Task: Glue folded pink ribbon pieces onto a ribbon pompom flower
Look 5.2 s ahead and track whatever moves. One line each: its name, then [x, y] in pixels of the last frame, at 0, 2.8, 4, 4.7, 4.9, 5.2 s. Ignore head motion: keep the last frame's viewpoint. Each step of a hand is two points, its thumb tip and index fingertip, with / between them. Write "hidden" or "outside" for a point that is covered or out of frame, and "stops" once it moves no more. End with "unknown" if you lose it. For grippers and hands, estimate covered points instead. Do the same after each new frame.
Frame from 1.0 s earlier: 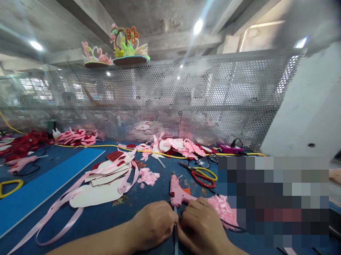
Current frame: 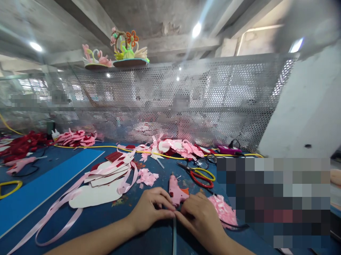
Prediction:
pink hot glue gun: [176, 193] [182, 175] [169, 175] [169, 175] [169, 175] [173, 174]
small folded pink ribbon piece: hidden hidden hidden [130, 180] [139, 190] [152, 187]
left hand: [177, 214]/[176, 211] [123, 186]/[121, 188] [114, 182]/[112, 186] [127, 183]/[129, 182] [138, 191]/[139, 190] [154, 183]/[153, 185]
right hand: [174, 208]/[185, 217] [181, 179]/[178, 171] [147, 201]/[143, 203] [130, 181]/[131, 185] [140, 194]/[142, 195] [185, 183]/[178, 174]

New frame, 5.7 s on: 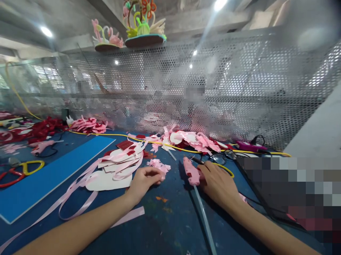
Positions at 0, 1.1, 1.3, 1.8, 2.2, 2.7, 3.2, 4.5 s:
pink hot glue gun: [192, 172] [190, 202] [190, 202] [189, 203] [189, 178] [193, 182] stops
small folded pink ribbon piece: [162, 177] [163, 179] [163, 179] [163, 179] [164, 179] [178, 200] [179, 200] [180, 205]
left hand: [165, 176]/[163, 175] [164, 177]/[163, 176] [164, 177]/[163, 176] [164, 177]/[164, 176] [164, 177]/[162, 176] [180, 198]/[176, 197] [182, 200]/[178, 199] [177, 205]/[177, 201]
right hand: [203, 176]/[198, 170] [191, 198]/[190, 199] [191, 199]/[190, 199] [192, 199]/[190, 198] [199, 187]/[194, 175] [185, 203]/[179, 205] [186, 202]/[180, 205] [188, 207]/[185, 209]

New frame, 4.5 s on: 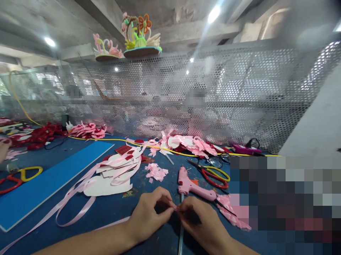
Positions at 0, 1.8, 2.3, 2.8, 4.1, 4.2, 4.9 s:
pink hot glue gun: [189, 185] [185, 181] [199, 170] [203, 167] [191, 191] stops
left hand: [173, 209]/[173, 204] [181, 250]/outside unknown
right hand: [184, 210]/[181, 212] [190, 189]/[188, 179] [194, 178]/[197, 172] [197, 173]/[200, 173] [189, 196]/[188, 188] [189, 196]/[188, 188] [192, 198]/[188, 189]

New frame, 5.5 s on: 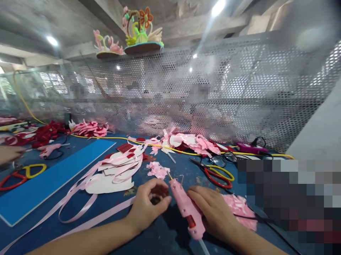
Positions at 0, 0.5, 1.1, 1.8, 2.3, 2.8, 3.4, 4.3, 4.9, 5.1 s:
pink hot glue gun: [188, 209] [184, 210] [184, 211] [184, 209] [185, 209] [183, 206] [185, 194] [188, 191] [192, 190] [193, 190]
small folded pink ribbon piece: hidden hidden hidden hidden hidden hidden [156, 183] [157, 183] [165, 184] [161, 177]
white rounded cardboard cutout: [109, 185] [109, 185] [109, 185] [109, 185] [109, 185] [109, 185] [109, 185] [111, 188] [116, 191] [116, 191]
left hand: [169, 197]/[169, 192] [173, 204]/[171, 205] [169, 194]/[167, 197] [167, 190]/[169, 190] [166, 188]/[168, 193] [162, 185]/[162, 188] [147, 181]/[150, 185] [156, 184]/[156, 181] [164, 183]/[166, 183] [161, 178]/[161, 177]
right hand: [198, 200]/[186, 197] [195, 202]/[184, 200] [194, 203]/[183, 202] [195, 202]/[184, 203] [197, 203]/[185, 204] [194, 202]/[184, 203] [196, 197]/[187, 194] [191, 195]/[188, 192] [193, 194]/[190, 188] [193, 192]/[189, 184]

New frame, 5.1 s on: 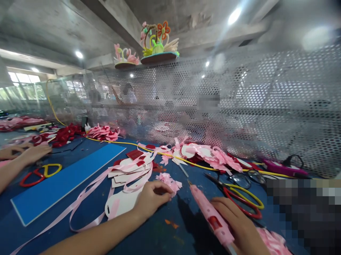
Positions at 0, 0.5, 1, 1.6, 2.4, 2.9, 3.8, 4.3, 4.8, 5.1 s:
pink hot glue gun: [213, 216] [209, 228] [206, 233] [206, 233] [203, 210] [202, 214] stops
small folded pink ribbon piece: [173, 193] [172, 192] [174, 196] [174, 197] [174, 196] [191, 230] [195, 233] [195, 243] hidden hidden
left hand: [173, 194]/[173, 194] [172, 191]/[165, 178] [173, 195]/[166, 179] [173, 197]/[167, 179] [174, 197]/[166, 180] [193, 232]/[180, 202] [192, 234]/[186, 211] [190, 242]/[195, 224] [189, 253]/outside [190, 250]/[200, 249]
right hand: [212, 219]/[206, 207] [209, 229]/[203, 221] [205, 233]/[206, 236] [208, 230]/[207, 236] [209, 220]/[206, 211] [200, 239]/[193, 233] [201, 237]/[199, 243] [201, 243]/[201, 251] [202, 252]/outside [202, 248]/outside

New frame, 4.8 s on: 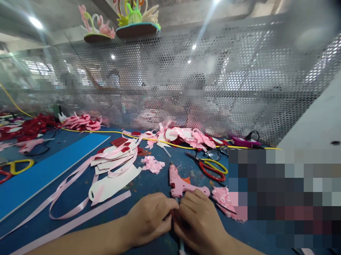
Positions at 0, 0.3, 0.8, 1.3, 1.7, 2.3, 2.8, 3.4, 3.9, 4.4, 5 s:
pink hot glue gun: [180, 183] [180, 183] [176, 182] [180, 179] [187, 172] [182, 178] [186, 173] [194, 167] [193, 168] [232, 157] [334, 129]
small bunch of pink ribbon loops: hidden hidden outside outside outside outside outside hidden hidden hidden [216, 203]
left hand: [167, 213]/[178, 214] [168, 211]/[176, 209] [165, 197]/[168, 186] [165, 199]/[169, 204] [170, 201]/[171, 197] [175, 197]/[181, 192] [188, 228]/[185, 223] outside outside outside/[198, 250] [216, 186]/[218, 194]
right hand: [177, 210]/[179, 218] [178, 208]/[179, 215] [187, 195]/[182, 189] [188, 190]/[183, 181] [188, 180]/[188, 175] [187, 190]/[184, 179] [188, 184]/[187, 176] [192, 176]/[190, 171] [191, 177]/[189, 171] unknown

